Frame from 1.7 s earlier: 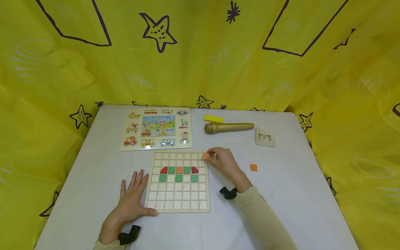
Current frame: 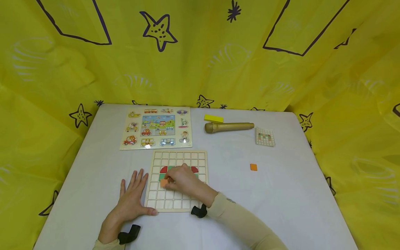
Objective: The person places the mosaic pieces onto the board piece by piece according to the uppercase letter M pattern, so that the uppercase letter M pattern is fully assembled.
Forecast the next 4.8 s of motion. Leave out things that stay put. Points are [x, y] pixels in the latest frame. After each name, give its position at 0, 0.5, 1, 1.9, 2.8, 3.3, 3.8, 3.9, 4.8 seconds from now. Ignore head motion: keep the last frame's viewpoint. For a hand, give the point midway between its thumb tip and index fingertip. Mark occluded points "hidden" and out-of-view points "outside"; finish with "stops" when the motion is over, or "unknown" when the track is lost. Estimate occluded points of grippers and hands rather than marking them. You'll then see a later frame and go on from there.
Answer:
right hand: [167, 185] [164, 188] [165, 188] [170, 182] [218, 157] [248, 155] [257, 161] [257, 162] [256, 168]

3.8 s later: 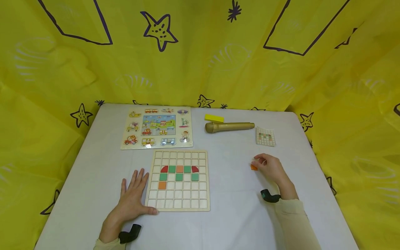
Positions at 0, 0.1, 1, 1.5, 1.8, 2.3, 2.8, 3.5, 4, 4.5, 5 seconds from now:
orange square mosaic tile: [254, 167] [254, 167] [254, 167] [252, 164] [245, 159] [230, 158] [215, 164] [201, 178] [196, 184] stops
right hand: [257, 161] [257, 162] [257, 168] [255, 166] [248, 161] [232, 159] [217, 167] [202, 180] [197, 187] stops

